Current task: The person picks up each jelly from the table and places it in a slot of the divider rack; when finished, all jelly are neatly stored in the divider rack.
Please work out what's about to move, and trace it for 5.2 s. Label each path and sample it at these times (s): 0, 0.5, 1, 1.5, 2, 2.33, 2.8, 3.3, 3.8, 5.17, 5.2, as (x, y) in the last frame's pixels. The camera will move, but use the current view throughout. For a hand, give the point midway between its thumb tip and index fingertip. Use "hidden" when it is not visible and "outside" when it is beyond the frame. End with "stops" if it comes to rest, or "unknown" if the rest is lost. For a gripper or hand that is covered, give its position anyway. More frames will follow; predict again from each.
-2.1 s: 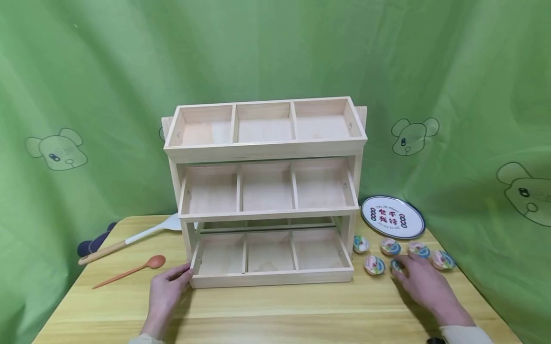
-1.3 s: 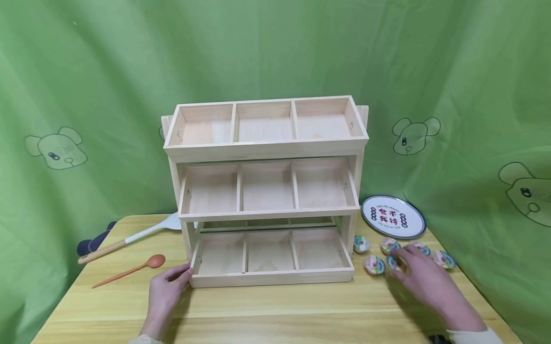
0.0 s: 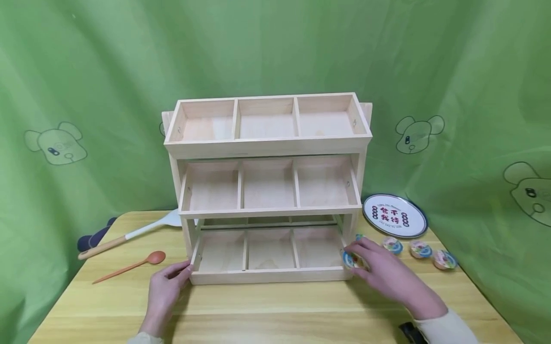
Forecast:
small jelly cup with colorful lid: (351, 259) (334, 255) (315, 252) (299, 250) (285, 251) (279, 251) (266, 247) (251, 247) (235, 247) (207, 257) (207, 257)
right hand: (359, 258) (342, 253) (322, 253) (306, 251) (291, 252) (285, 252) (274, 249) (258, 247) (244, 248) (219, 259) (219, 259)

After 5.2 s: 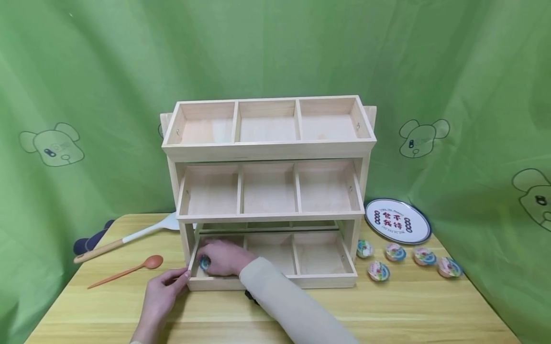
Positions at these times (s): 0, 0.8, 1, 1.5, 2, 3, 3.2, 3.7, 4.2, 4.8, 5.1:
right hand: (217, 265) (238, 261) (244, 260) (261, 259) (283, 261) (321, 263) (329, 263) (359, 264) (373, 269) (383, 272) (382, 271)

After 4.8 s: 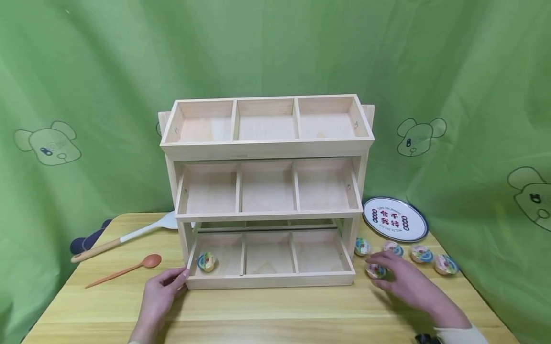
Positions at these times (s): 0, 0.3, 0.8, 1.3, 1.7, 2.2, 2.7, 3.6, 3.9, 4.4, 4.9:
small jelly cup with colorful lid: (375, 269) (375, 269) (375, 269) (374, 269) (366, 268) (353, 261) (338, 257) (316, 258) (305, 258) (286, 257) (267, 258)
right hand: (380, 270) (380, 269) (379, 267) (379, 267) (370, 266) (359, 261) (341, 256) (321, 261) (310, 260) (291, 260) (271, 261)

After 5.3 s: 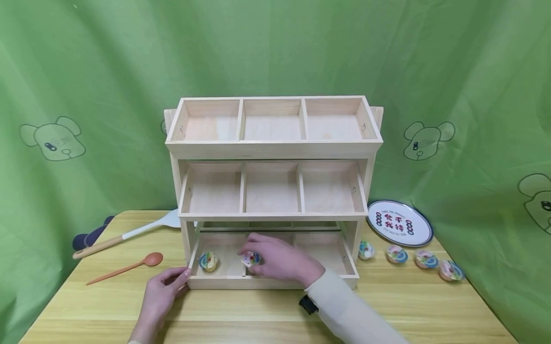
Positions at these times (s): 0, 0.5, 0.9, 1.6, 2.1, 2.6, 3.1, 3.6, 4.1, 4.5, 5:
small jelly cup with colorful lid: (251, 258) (239, 257) (230, 259) stops
right hand: (257, 260) (246, 259) (241, 261) (239, 265) (253, 260) (286, 262) (316, 265) (353, 266) (378, 260) (380, 251) (374, 247)

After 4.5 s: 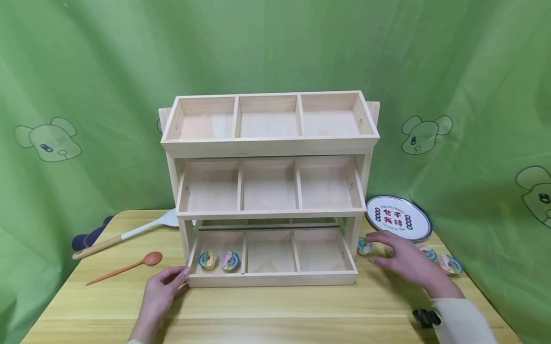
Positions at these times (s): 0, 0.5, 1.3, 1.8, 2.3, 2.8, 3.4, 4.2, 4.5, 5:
small jelly cup with colorful lid: (364, 246) (364, 246) (368, 248) (377, 257) (375, 264) (364, 264) (336, 256) (305, 254) (297, 253) (280, 250)
right hand: (378, 247) (373, 243) (376, 247) (383, 257) (380, 264) (368, 263) (342, 257) (312, 255) (304, 254) (288, 252)

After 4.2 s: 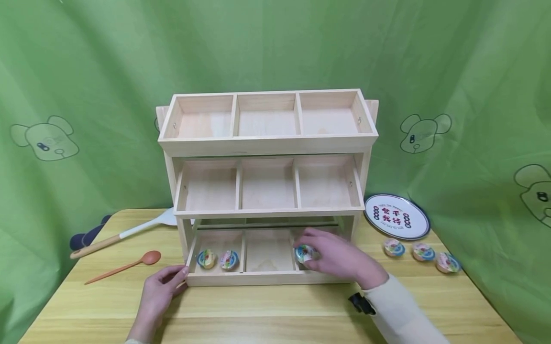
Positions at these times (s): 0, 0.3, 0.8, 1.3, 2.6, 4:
small jelly cup with colorful lid: (304, 253) (295, 252) (278, 249) (267, 249) (256, 250) (256, 247)
right hand: (310, 254) (302, 253) (286, 251) (276, 249) (269, 250) (320, 249)

